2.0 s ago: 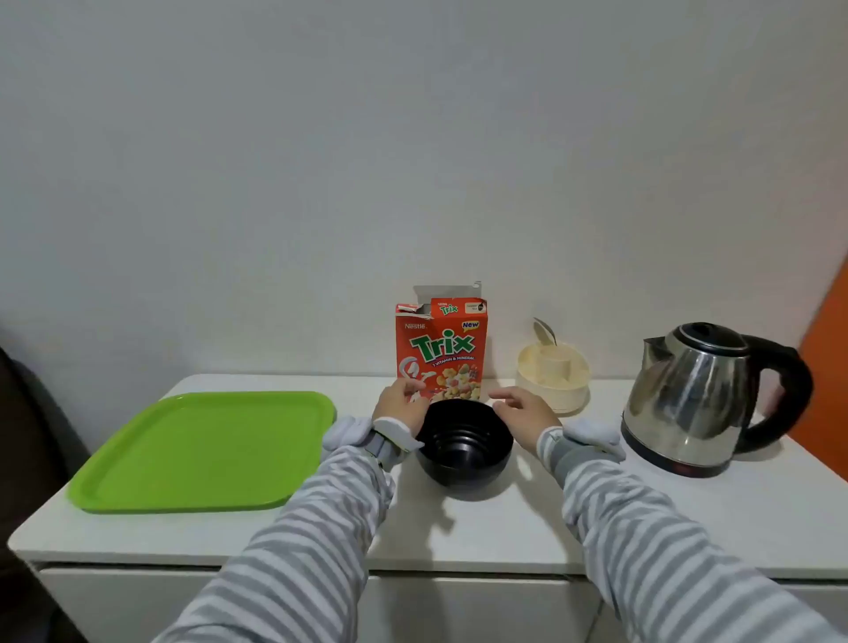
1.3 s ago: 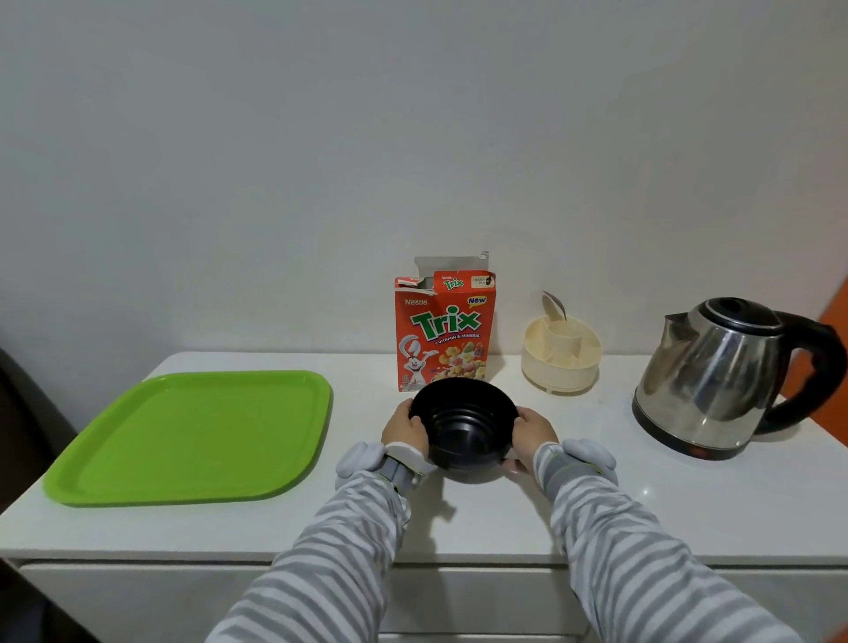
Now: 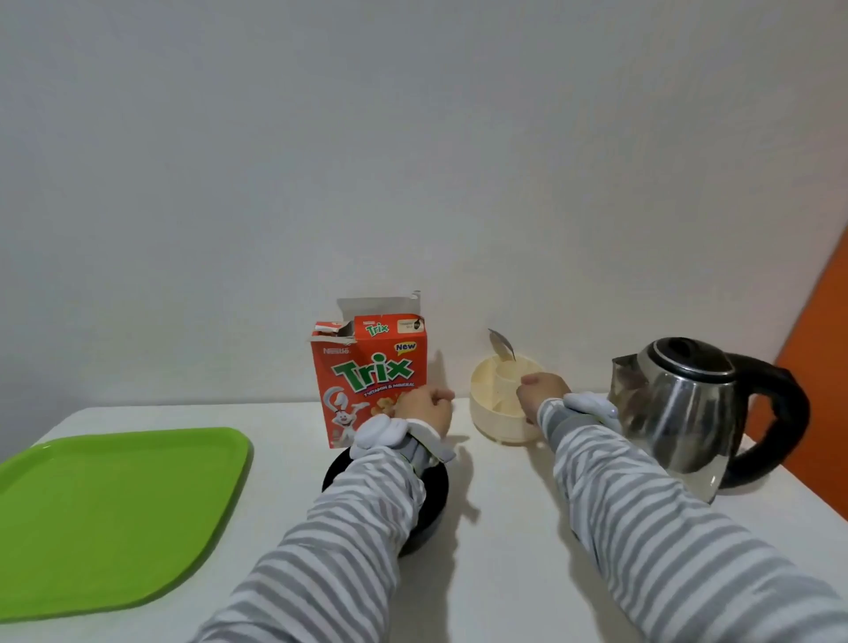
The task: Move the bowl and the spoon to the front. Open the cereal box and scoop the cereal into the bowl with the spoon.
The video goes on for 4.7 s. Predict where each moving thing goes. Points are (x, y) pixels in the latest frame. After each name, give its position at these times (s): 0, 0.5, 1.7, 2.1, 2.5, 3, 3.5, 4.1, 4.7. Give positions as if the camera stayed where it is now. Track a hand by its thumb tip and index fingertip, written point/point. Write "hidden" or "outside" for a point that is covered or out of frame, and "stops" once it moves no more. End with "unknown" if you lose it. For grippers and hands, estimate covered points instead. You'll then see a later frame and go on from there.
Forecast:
metal spoon: (505, 349) (505, 349) (525, 369) (475, 404) (391, 496) (403, 513) (395, 509) stops
red Trix cereal box: (372, 377) (372, 377) (372, 377) (372, 377) (372, 377) (372, 377) (370, 382) (369, 387) (351, 385)
left hand: (437, 401)/(452, 397) (517, 416)/(463, 387) (498, 415)/(483, 407) (414, 418)/(422, 407) (334, 440)/(345, 424) (329, 439)/(323, 414) (362, 412)/(329, 375) (356, 421)/(336, 394) (319, 418)/(309, 400)
right hand: (525, 388)/(521, 378) (532, 366)/(524, 362) (536, 377)/(539, 385) (455, 397)/(517, 419) (424, 479)/(441, 461) (437, 465)/(450, 438) (369, 303)/(375, 318) (368, 369)/(362, 377) (367, 385)/(354, 383)

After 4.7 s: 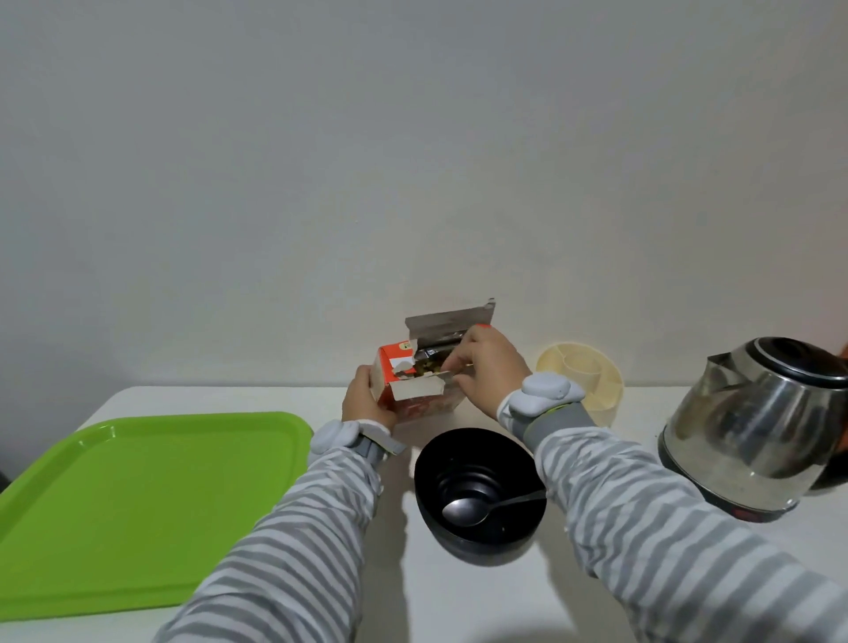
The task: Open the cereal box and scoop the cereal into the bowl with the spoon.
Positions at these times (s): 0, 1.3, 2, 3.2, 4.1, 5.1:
metal spoon: (494, 504) (494, 489) (542, 375) (491, 381) (514, 441) (502, 362)
red Trix cereal box: (429, 371) (394, 375) (383, 368) (396, 386) (378, 370) (403, 380)
left hand: (395, 403)/(383, 386) (344, 404)/(325, 383) (332, 397)/(313, 376) (332, 412)/(329, 384) (318, 397)/(311, 370) (350, 406)/(339, 380)
right hand: (460, 373)/(444, 370) (525, 445)/(525, 436) (593, 314)/(563, 341) (526, 365)/(505, 365) (552, 387)/(532, 406) (543, 313)/(514, 324)

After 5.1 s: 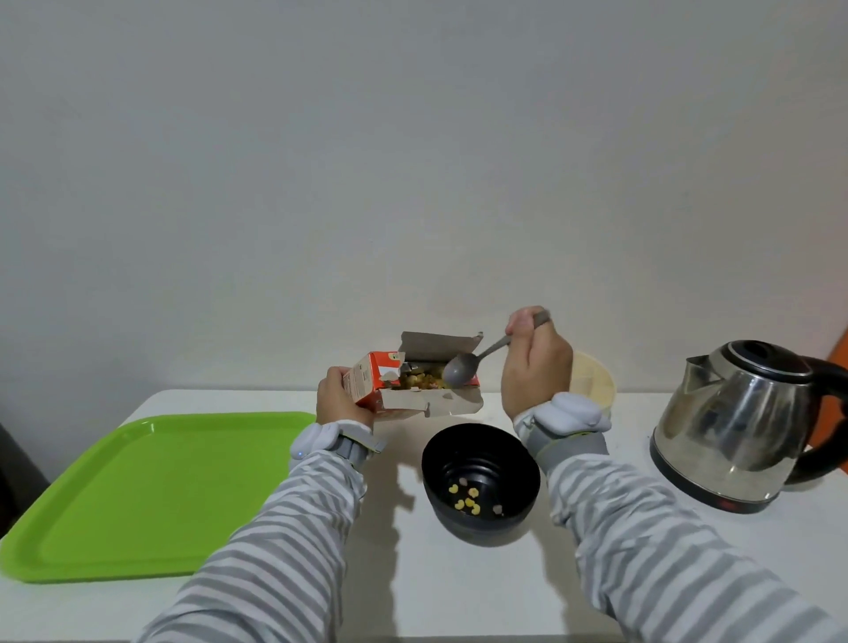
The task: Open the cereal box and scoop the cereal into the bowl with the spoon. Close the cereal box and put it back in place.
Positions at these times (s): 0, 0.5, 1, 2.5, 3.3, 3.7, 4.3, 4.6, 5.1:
metal spoon: (493, 349) (481, 371) (489, 377) (520, 455) (494, 471) stops
red Trix cereal box: (412, 381) (413, 383) (417, 383) (445, 373) (460, 375) (462, 374) (460, 378) (452, 354) (438, 345)
left hand: (365, 402)/(355, 379) (366, 399)/(363, 381) (367, 400)/(362, 381) (417, 400)/(399, 380) (447, 391)/(427, 340) (456, 356)/(444, 319) (433, 340)/(397, 358) (430, 326)/(408, 343) (414, 305)/(403, 333)
right hand: (529, 312)/(506, 324) (505, 356)/(485, 364) (524, 371)/(503, 369) (532, 429)/(549, 387) (494, 360)/(490, 347) (488, 349)/(493, 342) (492, 344)/(496, 351) (485, 330)/(494, 335) (468, 315)/(484, 329)

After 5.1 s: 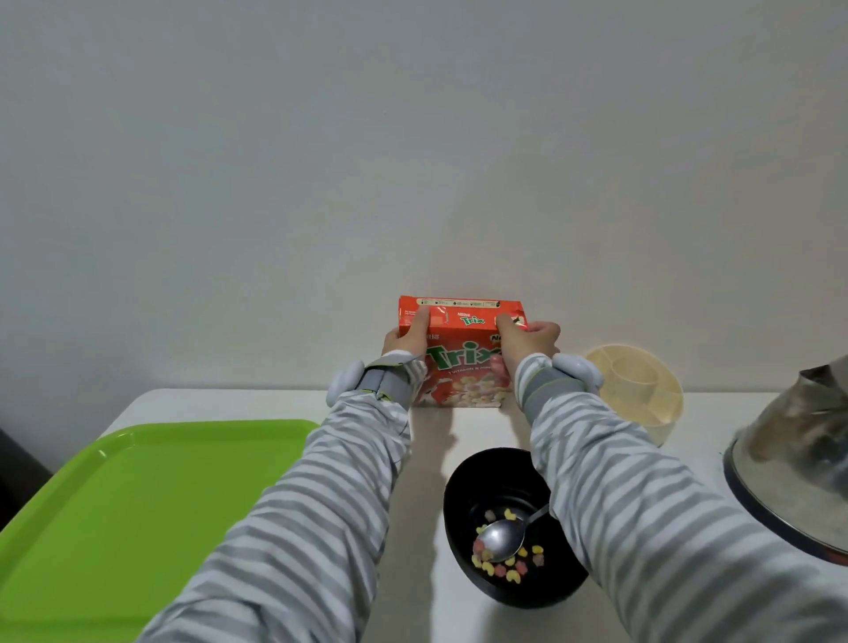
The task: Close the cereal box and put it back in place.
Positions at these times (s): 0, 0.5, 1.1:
left hand: (430, 299)/(417, 330) (447, 316)/(399, 324) (471, 350)/(462, 348)
right hand: (501, 312)/(521, 329) (510, 315)/(498, 324) (550, 331)/(544, 330)

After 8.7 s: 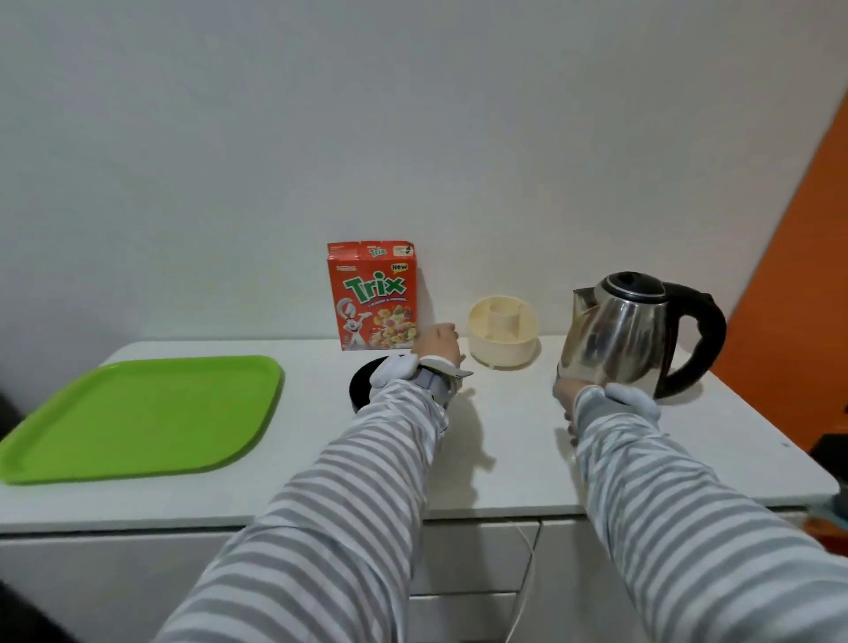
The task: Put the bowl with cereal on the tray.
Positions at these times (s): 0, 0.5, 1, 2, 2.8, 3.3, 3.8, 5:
black bowl: (382, 386) (382, 386) (399, 394) (274, 363) (172, 384) (191, 389) (191, 389) (371, 371)
metal spoon: hidden (424, 385) (432, 387) (313, 356) (208, 375) (221, 377) (221, 377) (396, 359)
green plastic tray: (146, 416) (146, 416) (146, 416) (146, 416) (146, 416) (159, 415) (167, 417) (354, 400)
left hand: (448, 344)/(443, 328) (326, 395)/(330, 384) (358, 402)/(363, 401) (228, 372)/(235, 372) (116, 384)/(134, 387) (79, 367)/(89, 366) (61, 404)/(46, 414) (251, 385)/(236, 394)

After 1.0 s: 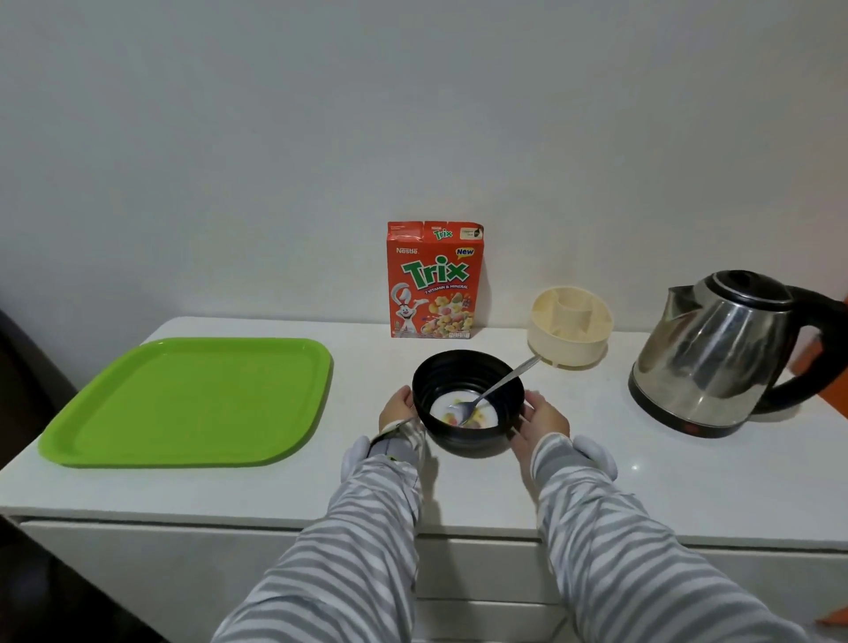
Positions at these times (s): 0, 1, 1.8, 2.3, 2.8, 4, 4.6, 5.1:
black bowl: (468, 399) (327, 355) (217, 369) (235, 373) (235, 373) (424, 365) (446, 379) (446, 377)
metal spoon: (494, 388) (365, 347) (253, 360) (265, 362) (265, 362) (451, 353) (471, 369) (471, 367)
green plastic tray: (193, 399) (193, 399) (193, 399) (205, 402) (212, 403) (410, 397) (438, 408) (435, 406)
left hand: (414, 401)/(417, 398) (277, 361)/(282, 360) (161, 366)/(178, 369) (123, 346)/(132, 345) (106, 384)/(90, 392) (300, 374)/(284, 382) (333, 385)/(314, 392) (335, 385)/(316, 394)
right hand: (521, 394)/(510, 394) (373, 339)/(368, 343) (257, 351)/(245, 357) (307, 362)/(313, 353) (323, 380)/(338, 387) (520, 376)/(531, 384) (538, 388)/(547, 395) (539, 386)/(549, 393)

